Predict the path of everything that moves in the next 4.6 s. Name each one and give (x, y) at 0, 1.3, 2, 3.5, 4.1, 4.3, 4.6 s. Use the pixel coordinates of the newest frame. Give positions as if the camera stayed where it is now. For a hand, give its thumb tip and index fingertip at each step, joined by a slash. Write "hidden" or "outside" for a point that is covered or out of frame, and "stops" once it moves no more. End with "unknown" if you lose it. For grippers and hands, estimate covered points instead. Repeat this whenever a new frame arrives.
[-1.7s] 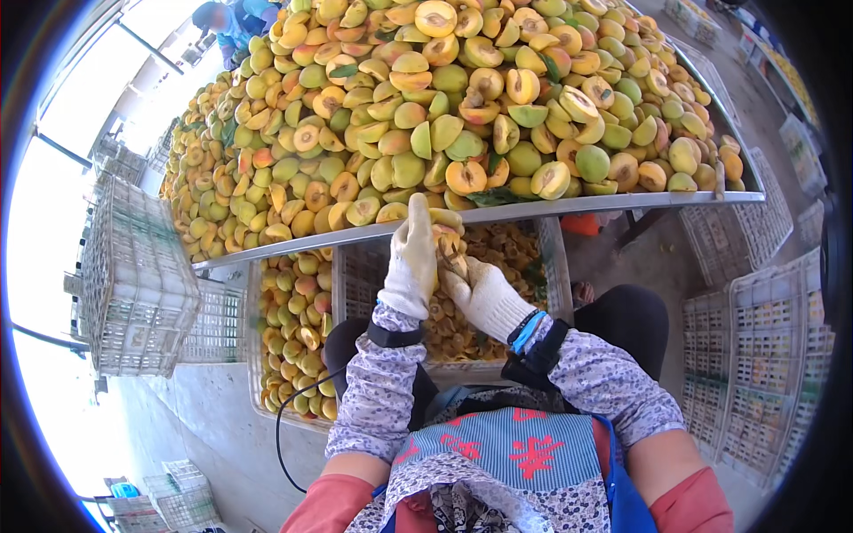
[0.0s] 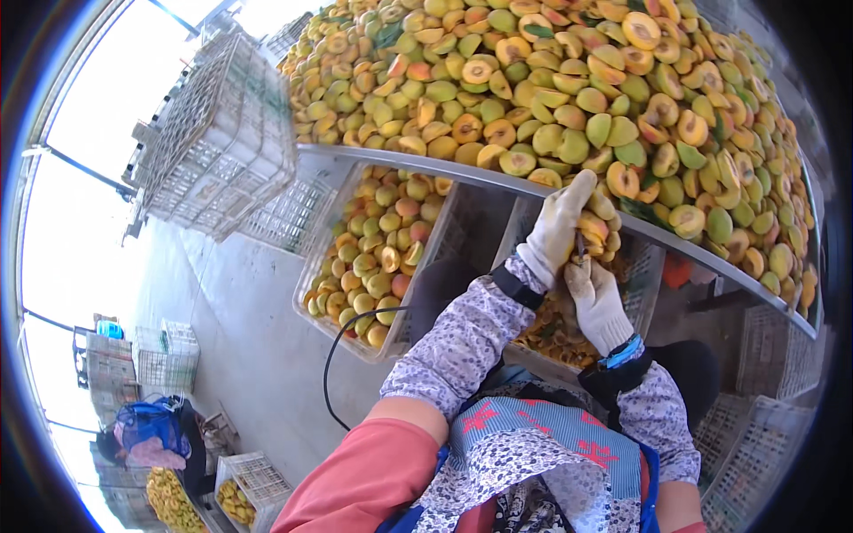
small pitting knife: (580, 248) (548, 265) (568, 243) (580, 226) (586, 224) (591, 223) (586, 215)
yellow peach half: (490, 157) (490, 157) (484, 146) (572, 211) (585, 208) (589, 206) (594, 197)
left hand: (583, 171)/(602, 212) (425, 214)/(415, 199) (488, 140)/(482, 133) (562, 168)/(571, 179) (576, 166)/(586, 179) (585, 164)/(595, 181) (589, 151)/(603, 170)
right hand: (570, 265)/(565, 278) (545, 281)/(540, 298) (564, 260)/(561, 267) (571, 241)/(559, 251) (577, 239)/(561, 265) (586, 234)/(564, 268) (588, 224)/(570, 248)

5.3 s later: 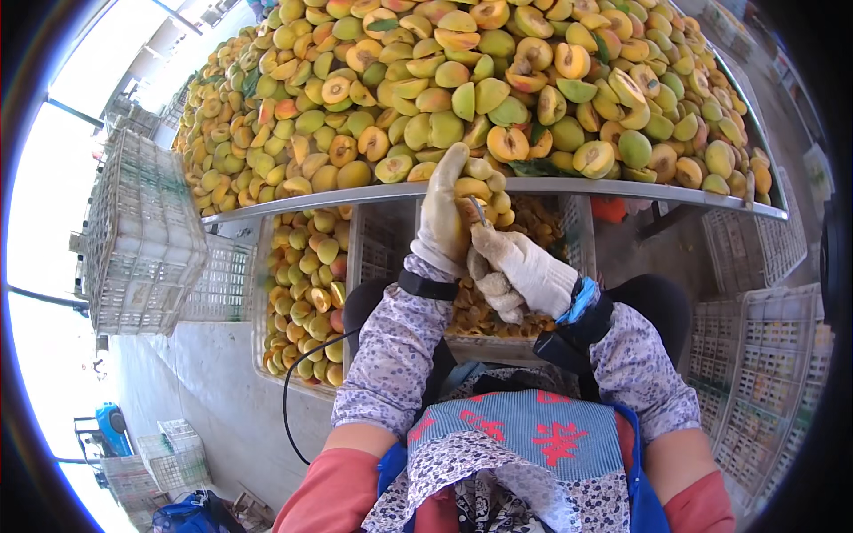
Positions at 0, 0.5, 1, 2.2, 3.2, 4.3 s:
small pitting knife: (480, 215) (495, 259) (486, 274) (549, 143) (475, 219) (474, 233)
yellow peach half: (471, 197) (287, 233) hidden hidden hidden hidden
golden peach half: (353, 175) (353, 175) (353, 175) (335, 151) (466, 196) (476, 217)
left hand: (453, 146)/(479, 174) (252, 209)/(275, 203) (316, 241)/(297, 239) (328, 125)/(329, 130) (454, 166)/(475, 170) (460, 159)/(492, 200)
right hand: (477, 229)/(485, 278) (492, 272)/(505, 263) (481, 286)/(496, 279) (529, 171)/(524, 181) (468, 237)/(486, 239) (478, 242)/(484, 291)

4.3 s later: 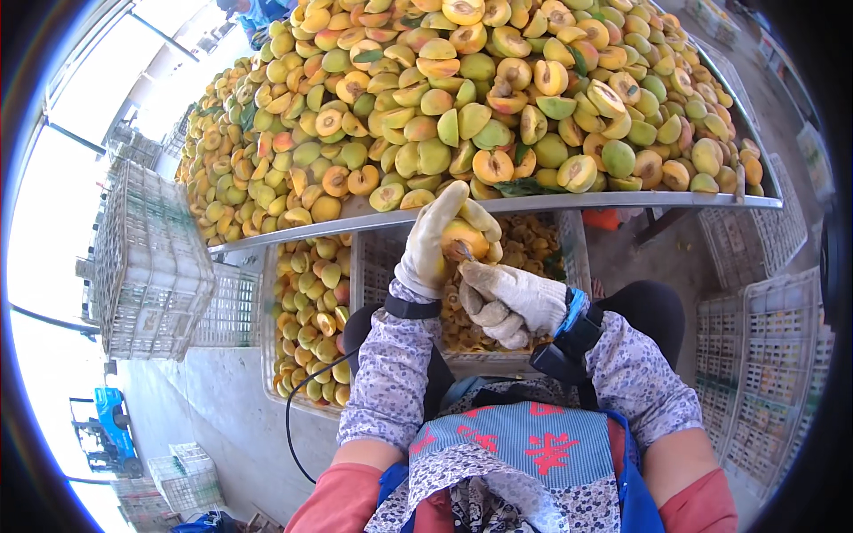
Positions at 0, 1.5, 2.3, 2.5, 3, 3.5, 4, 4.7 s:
small pitting knife: (462, 256) (486, 308) (460, 291) (454, 281) (460, 222) (449, 243) (448, 249) (457, 263)
golden peach half: (462, 241) (285, 382) hidden hidden hidden hidden hidden hidden
orange peach half: (363, 180) (363, 180) (365, 178) (350, 190) (430, 209) (431, 224) (442, 233) (449, 247)
left hand: (444, 187)/(478, 223) (287, 338)/(276, 346) (384, 177)/(365, 169) (357, 171)/(346, 173) (389, 186)/(415, 184) (394, 189)/(430, 195) (421, 182)/(456, 213) (453, 194)/(471, 236)
right hand: (466, 265)/(476, 310) (481, 319)/(495, 310) (459, 303)/(479, 291) (454, 292)/(473, 280) (456, 244)/(475, 238) (441, 260)/(453, 262) (448, 265)/(453, 302) (462, 271)/(473, 318)

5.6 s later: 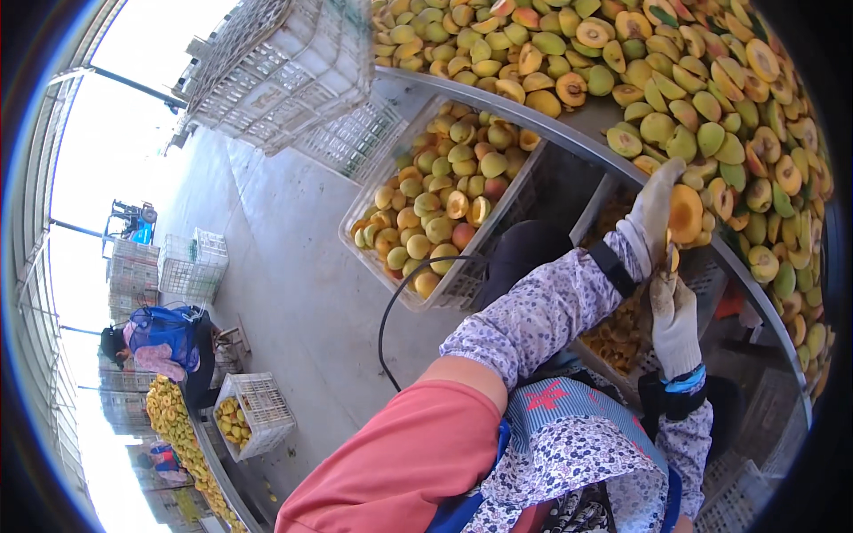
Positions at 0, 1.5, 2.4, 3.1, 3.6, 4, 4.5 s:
small pitting knife: (669, 261) (639, 263) (659, 226) (652, 237) (643, 256) (633, 282) (656, 245)
yellow-green peach half: (624, 140) (626, 134) (692, 209) (694, 228) (659, 175) hidden hidden
left hand: (680, 156)/(698, 185) (631, 138)/(609, 117) (663, 147)/(686, 187) (701, 177)/(685, 227) (636, 112)/(662, 147) (418, 136)/(410, 139) (459, 103)/(433, 96)
right hand: (656, 281)/(649, 291) (634, 273)/(645, 273) (651, 240)/(652, 242) (651, 248)/(619, 281) (632, 272)/(630, 271) (630, 296)/(641, 288) (648, 256)/(657, 254)

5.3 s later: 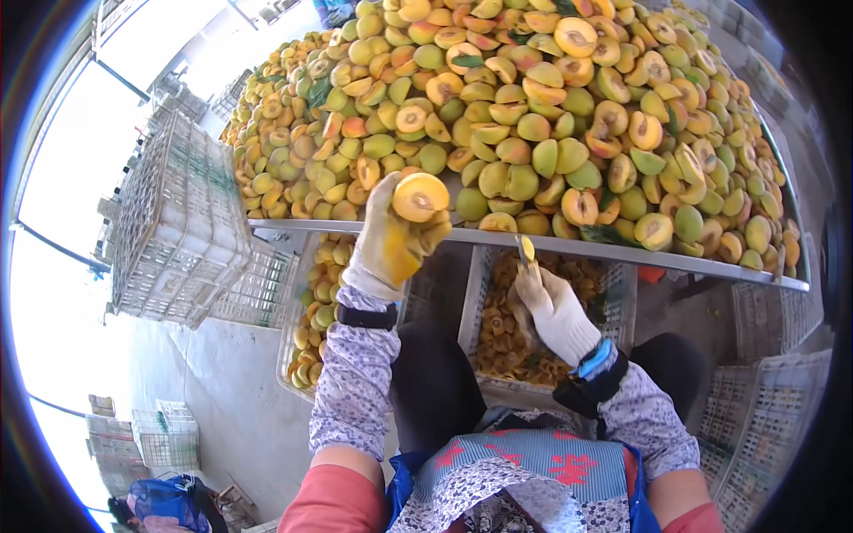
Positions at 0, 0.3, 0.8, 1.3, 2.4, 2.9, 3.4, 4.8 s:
small pitting knife: (526, 256) (540, 247) (559, 254) (558, 268) (549, 272) (538, 283) (529, 287) (524, 289)
yellow-orange peach half: (420, 197) (510, 216) (521, 238) (527, 249) (539, 255) (535, 264) (522, 266) (535, 278)
left hand: (384, 176)/(417, 180) (480, 186)/(514, 205) (505, 200)/(532, 214) (515, 234)/(526, 214) (535, 237)/(544, 230) (519, 221)/(533, 232) (506, 222)/(525, 236) (527, 217)/(538, 273)
right hand: (520, 276)/(520, 299) (543, 261)/(521, 293) (564, 266)/(546, 308) (553, 282)/(543, 304) (543, 293)/(549, 286) (533, 299)/(542, 300) (524, 298)/(521, 299) (523, 298)/(522, 342)

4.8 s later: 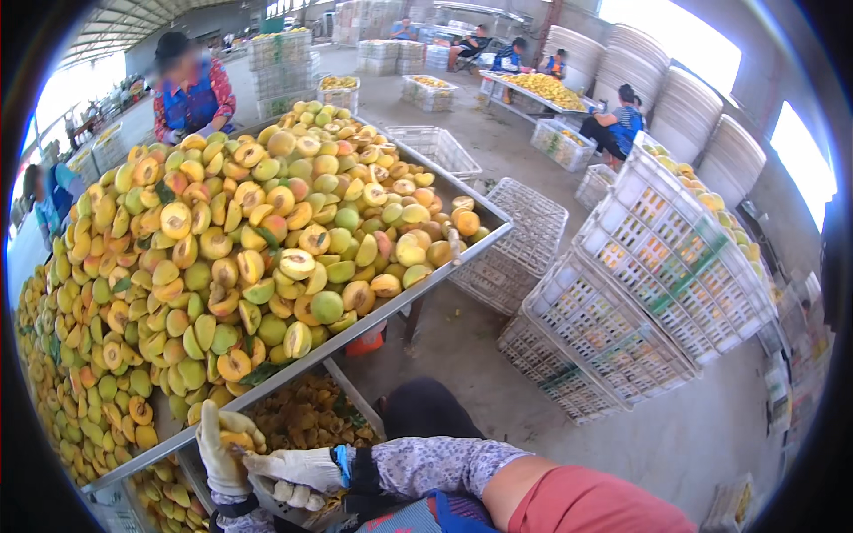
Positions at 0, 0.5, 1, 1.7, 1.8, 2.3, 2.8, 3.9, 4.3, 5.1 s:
small pitting knife: (241, 452) (244, 471) (307, 454) (293, 469) (294, 466) (290, 469) (262, 447) (247, 432) (249, 438) (249, 449)
yellow-orange peach half: (236, 441) (226, 458) (164, 461) hidden hidden hidden hidden hidden hidden hidden
green peach half: (180, 408) (180, 408) (180, 408) (180, 408) (180, 408) (186, 402) (149, 407) (221, 425) (228, 430) (242, 439)
left hand: (198, 405)/(238, 435) (183, 424)/(215, 441) (124, 446)/(143, 432) (146, 492)/(138, 497) (130, 458)/(123, 455) (198, 407)/(171, 391) (131, 397)/(142, 387) (215, 412)/(209, 400) (195, 402)/(225, 402) (219, 403)/(251, 424)
right hand: (246, 458)/(273, 486) (248, 484)/(265, 494) (311, 463)/(314, 450) (296, 479)/(300, 467) (299, 474)/(302, 464) (294, 477)/(299, 464) (267, 459)/(275, 446) (246, 450)/(248, 455) (249, 452)/(266, 459) (254, 455)/(288, 489)

